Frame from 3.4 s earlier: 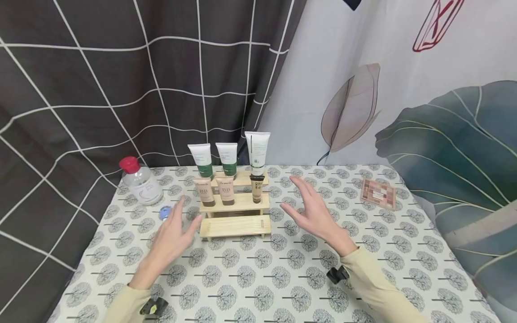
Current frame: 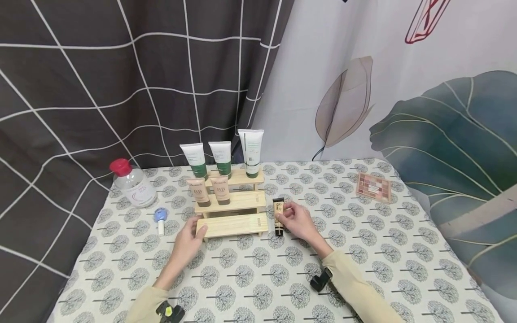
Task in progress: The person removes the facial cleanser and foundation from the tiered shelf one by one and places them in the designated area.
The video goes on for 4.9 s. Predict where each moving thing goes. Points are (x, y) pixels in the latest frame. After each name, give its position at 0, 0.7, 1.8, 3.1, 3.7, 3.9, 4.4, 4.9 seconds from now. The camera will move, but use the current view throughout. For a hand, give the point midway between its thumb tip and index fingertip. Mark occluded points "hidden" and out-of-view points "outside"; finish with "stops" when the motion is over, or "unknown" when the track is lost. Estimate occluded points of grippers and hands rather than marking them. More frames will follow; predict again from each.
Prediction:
beige BB cream tube with black cap: (221, 190) (221, 190) (221, 190) (222, 191) (233, 191) (241, 190) (253, 192) (271, 193)
right hand: (282, 213) (284, 213) (272, 197) (223, 194) (235, 194) (242, 194) (254, 195) (274, 196)

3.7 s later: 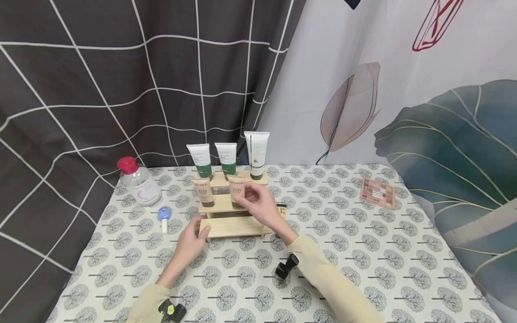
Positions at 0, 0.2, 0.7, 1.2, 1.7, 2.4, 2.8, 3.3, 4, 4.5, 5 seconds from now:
beige BB cream tube with black cap: (238, 192) (245, 192) (257, 194) (275, 195) (289, 198) (299, 208) (301, 217) (301, 221) (303, 222) stops
right hand: (239, 195) (246, 195) (259, 197) (277, 199) (291, 200) (302, 209) (305, 215) (305, 218) (309, 219) (299, 203) (272, 193)

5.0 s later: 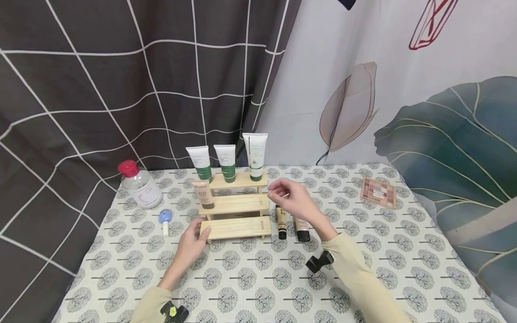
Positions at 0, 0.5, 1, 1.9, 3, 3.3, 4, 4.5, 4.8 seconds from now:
beige BB cream tube with black cap: (204, 194) (204, 194) (204, 194) (204, 193) (233, 191) (245, 191) (273, 190) (296, 194) (306, 198)
right hand: (271, 194) (244, 191) (219, 191) (206, 196) (237, 190) (248, 191) (277, 190) (301, 193) (310, 198)

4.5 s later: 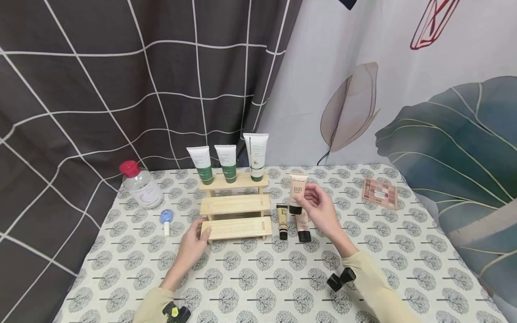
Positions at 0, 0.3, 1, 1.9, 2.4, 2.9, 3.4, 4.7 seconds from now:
beige BB cream tube with black cap: (297, 194) (306, 198) (318, 212) (324, 219) (325, 220) (324, 210) stops
right hand: (302, 193) (311, 199) (324, 212) (331, 219) (333, 218) (316, 194) (281, 169) (268, 164)

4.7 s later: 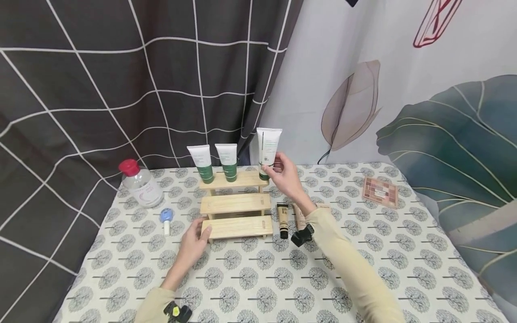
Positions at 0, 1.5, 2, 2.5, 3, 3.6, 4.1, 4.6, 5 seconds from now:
large white cleanser tube with green cap: (267, 153) (282, 175) (280, 180) stops
right hand: (268, 163) (285, 181) (283, 187) (285, 188) (288, 177) (273, 162) (251, 159) (234, 165) (233, 168)

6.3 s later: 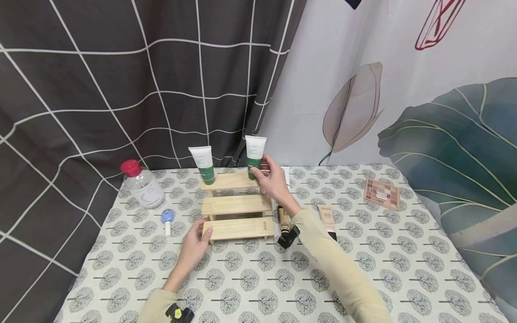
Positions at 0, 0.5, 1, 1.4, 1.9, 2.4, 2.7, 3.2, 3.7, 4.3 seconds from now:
white and green cleanser tube: (254, 157) (271, 154) (290, 155) (302, 158) (309, 167) (303, 179) (300, 183) (299, 185) (301, 190) (301, 190)
right hand: (256, 164) (272, 161) (290, 163) (301, 168) (310, 175) (309, 184) (305, 187) (305, 188) (307, 182) (285, 167)

